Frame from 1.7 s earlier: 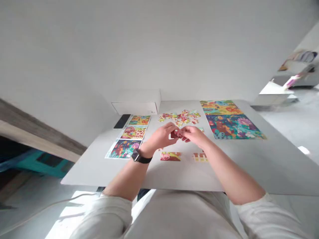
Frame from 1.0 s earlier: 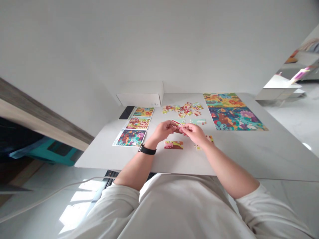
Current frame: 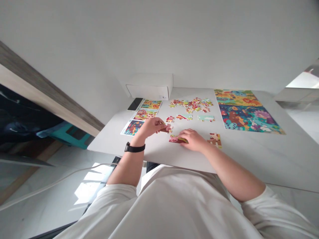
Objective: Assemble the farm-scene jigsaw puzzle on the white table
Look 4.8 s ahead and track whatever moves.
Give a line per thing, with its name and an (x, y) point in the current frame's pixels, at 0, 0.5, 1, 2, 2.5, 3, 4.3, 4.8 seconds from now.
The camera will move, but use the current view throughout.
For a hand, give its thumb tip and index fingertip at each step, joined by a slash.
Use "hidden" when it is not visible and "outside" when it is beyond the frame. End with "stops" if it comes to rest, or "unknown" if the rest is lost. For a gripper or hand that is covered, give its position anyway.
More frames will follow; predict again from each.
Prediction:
brown and pink corner puzzle piece: (165, 129) (165, 137) stops
left hand: (167, 127)/(164, 127) (167, 135)/(164, 134) (167, 136)/(164, 132) (164, 134)/(162, 129) (166, 129)/(166, 127) (164, 127)/(162, 125) (167, 131)/(166, 128) (167, 132)/(166, 129)

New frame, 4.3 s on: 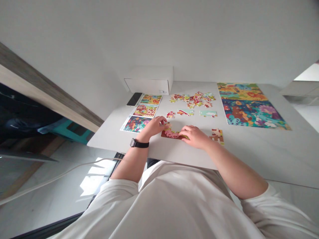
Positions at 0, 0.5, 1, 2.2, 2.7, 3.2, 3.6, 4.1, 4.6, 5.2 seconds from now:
left hand: (167, 126)/(166, 123) (168, 128)/(167, 125) (167, 114)/(164, 113) (171, 85)/(169, 85) (182, 95)/(183, 92) (185, 99)/(185, 95) (185, 94)/(180, 94) (179, 96)/(172, 96) (180, 87)/(176, 93) (179, 93)/(177, 96)
right hand: (183, 138)/(178, 136) (182, 138)/(178, 136) (186, 133)/(181, 128) (214, 87)/(212, 81) (209, 92)/(207, 86) (210, 90)/(208, 84) (208, 90)/(206, 85) (206, 93)/(204, 88) (204, 87)/(201, 84) (188, 91)/(187, 90)

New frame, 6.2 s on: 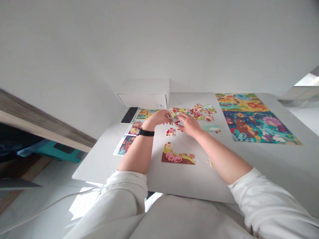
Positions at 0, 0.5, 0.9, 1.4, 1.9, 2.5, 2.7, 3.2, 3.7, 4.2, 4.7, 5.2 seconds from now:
left hand: (172, 122)/(171, 120) (170, 125)/(169, 123) (169, 126)/(167, 126) (169, 126)/(168, 125) stops
right hand: (178, 125)/(174, 119) (178, 127)/(173, 123) (184, 124)/(177, 121) (189, 119)/(183, 115) (186, 129)/(183, 123) (185, 130)/(181, 124) (185, 129)/(180, 125) (185, 129)/(180, 127) (186, 125)/(180, 122) (198, 119)/(193, 118) (193, 127)/(189, 125) (193, 127)/(188, 126)

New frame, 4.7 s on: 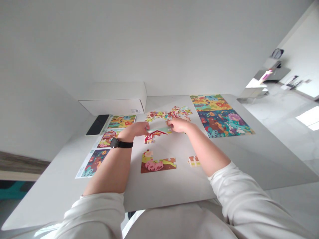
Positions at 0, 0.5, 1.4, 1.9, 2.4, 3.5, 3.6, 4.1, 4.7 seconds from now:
left hand: (147, 134)/(148, 130) (148, 134)/(149, 130) (149, 116)/(147, 120) (153, 121)/(153, 119) (166, 120)/(164, 116) (157, 119)/(158, 113) (158, 117)/(159, 111) (158, 113)/(159, 105) (159, 117)/(160, 109)
right hand: (172, 130)/(168, 129) (172, 131)/(168, 130) (189, 116)/(183, 111) (190, 120)/(188, 117) (176, 122)/(175, 119) (185, 116)/(183, 113) (182, 117)/(180, 114) (177, 119)/(176, 119) (178, 120)/(176, 118)

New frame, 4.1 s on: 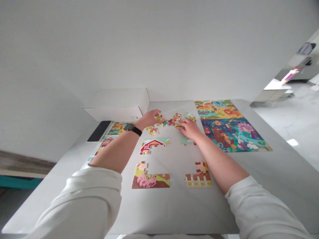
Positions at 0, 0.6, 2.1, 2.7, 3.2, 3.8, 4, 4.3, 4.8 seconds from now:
left hand: (159, 120)/(160, 112) (159, 124)/(161, 116) (151, 124)/(151, 116) (165, 126)/(166, 119) (153, 123)/(155, 117) (162, 126)/(166, 118) (162, 124)/(165, 118) (173, 125)/(171, 117) (174, 122)/(173, 116)
right hand: (178, 128)/(178, 126) (179, 128)/(178, 126) (179, 129)/(178, 126) (178, 130)/(176, 127) (183, 125)/(183, 124) (179, 129)/(178, 126) (183, 126)/(182, 123) (186, 124)/(183, 121) (182, 124)/(182, 121)

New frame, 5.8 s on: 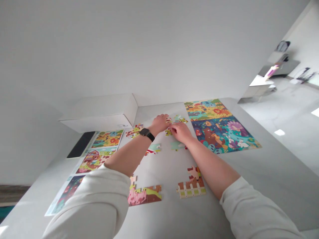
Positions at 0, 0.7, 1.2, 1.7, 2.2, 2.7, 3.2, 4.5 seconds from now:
pale green sky edge puzzle piece: hidden (178, 118) (181, 116) (179, 115) (176, 114) (171, 115) (153, 130) (167, 139)
left hand: (169, 123)/(168, 118) (158, 126)/(160, 117) (178, 121)/(181, 113) (175, 121)/(174, 115) (172, 118)/(172, 114) (168, 114)/(165, 115) (149, 130)/(149, 131) (152, 135)/(153, 135)
right hand: (172, 129)/(168, 129) (179, 125)/(181, 121) (180, 124)/(182, 123) (178, 125)/(180, 123) (178, 125)/(180, 123) (188, 110)/(187, 109) (194, 107)/(189, 108) (170, 135)/(170, 134)

